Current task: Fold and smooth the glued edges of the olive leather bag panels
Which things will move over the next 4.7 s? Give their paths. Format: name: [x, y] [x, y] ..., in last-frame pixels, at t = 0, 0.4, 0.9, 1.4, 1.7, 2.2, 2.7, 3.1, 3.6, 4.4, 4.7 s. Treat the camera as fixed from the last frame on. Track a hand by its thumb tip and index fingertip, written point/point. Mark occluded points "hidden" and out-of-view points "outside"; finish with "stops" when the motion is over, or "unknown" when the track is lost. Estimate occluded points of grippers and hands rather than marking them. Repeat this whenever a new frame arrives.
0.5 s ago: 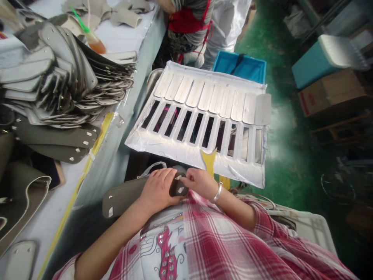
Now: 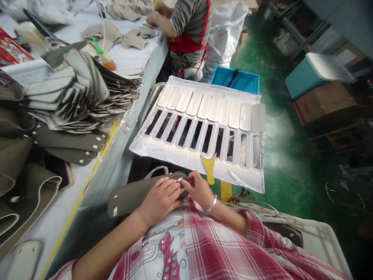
olive leather bag with studded base: [148, 194] [140, 194] [132, 194] [129, 198] [130, 197] [129, 197] [128, 196] [132, 197] [133, 197] [129, 192] [130, 196]
left hand: [180, 200]/[184, 191] [106, 209]/[104, 204] [98, 204]/[97, 212] [99, 204]/[96, 208] [99, 204]/[105, 191] [94, 201]/[107, 189] [103, 203]/[108, 190] [103, 204]/[107, 190] [103, 205]/[106, 190] [100, 201]/[105, 189] [89, 201]/[105, 190]
right hand: [182, 181]/[188, 181] [159, 192]/[160, 171] [115, 212]/[111, 187] [112, 213]/[109, 189] [108, 214]/[106, 187] [105, 214]/[104, 190] [115, 213]/[110, 189] [112, 215]/[110, 190] [107, 216]/[108, 190] [99, 216]/[105, 186] [101, 217]/[104, 186]

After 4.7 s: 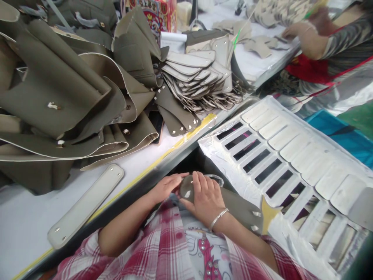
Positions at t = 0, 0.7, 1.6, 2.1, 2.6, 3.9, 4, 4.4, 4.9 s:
left hand: [183, 179]/[190, 174] [190, 189]/[187, 177] [193, 188]/[187, 181] [190, 203]/[186, 179] [184, 201]/[184, 178] [190, 183]/[189, 175] [190, 182]/[189, 175] [190, 182]/[190, 176] [191, 185]/[192, 177]
right hand: [181, 197]/[193, 172] [188, 200]/[192, 178] [232, 234]/[239, 212] [201, 210]/[198, 193] [189, 201]/[197, 178] [188, 195]/[193, 174] [188, 194]/[192, 173] [188, 203]/[197, 174] [189, 208]/[199, 177]

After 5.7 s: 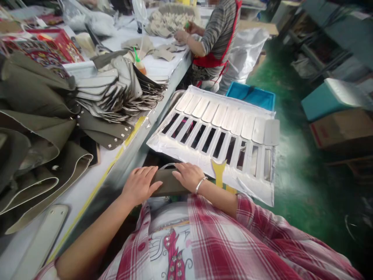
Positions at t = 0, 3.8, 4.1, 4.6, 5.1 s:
olive leather bag with studded base: [167, 183] [78, 201] [67, 215] [49, 234] [103, 257]
left hand: [161, 183]/[159, 168] [46, 210]/[52, 173] [38, 221]/[47, 202] outside outside/[66, 239]
right hand: [174, 172]/[175, 166] [75, 221]/[53, 206] outside/[3, 211] [46, 238]/[63, 221] [97, 199]/[100, 191]

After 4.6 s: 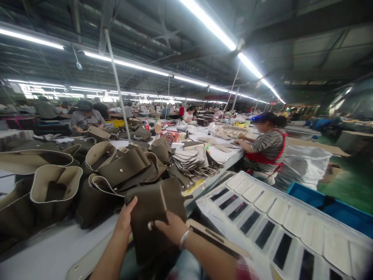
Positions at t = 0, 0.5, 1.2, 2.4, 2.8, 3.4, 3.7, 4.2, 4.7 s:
olive leather bag with studded base: [156, 218] [189, 249] [206, 261] [206, 279] [203, 274] [201, 266] [199, 265] [194, 255] [197, 260]
left hand: [140, 197]/[143, 193] [188, 247]/[182, 219] [204, 270]/[193, 238] [202, 260]/[194, 272] [203, 272]/[191, 277] [201, 269]/[190, 274] outside outside [186, 257]/[183, 256]
right hand: [160, 217]/[162, 216] [192, 211]/[189, 209] [216, 247]/[206, 242] [210, 263]/[207, 258] [209, 260]/[209, 264] [206, 253]/[201, 263] [202, 252]/[196, 256] [206, 246]/[201, 259] [214, 243]/[202, 249]

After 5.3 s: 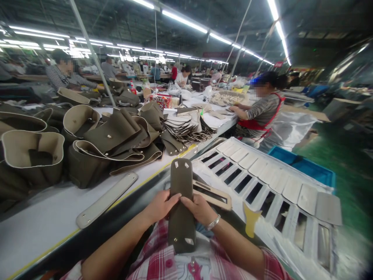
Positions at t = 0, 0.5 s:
right hand: [181, 198]/[181, 204] [187, 187]/[186, 196]

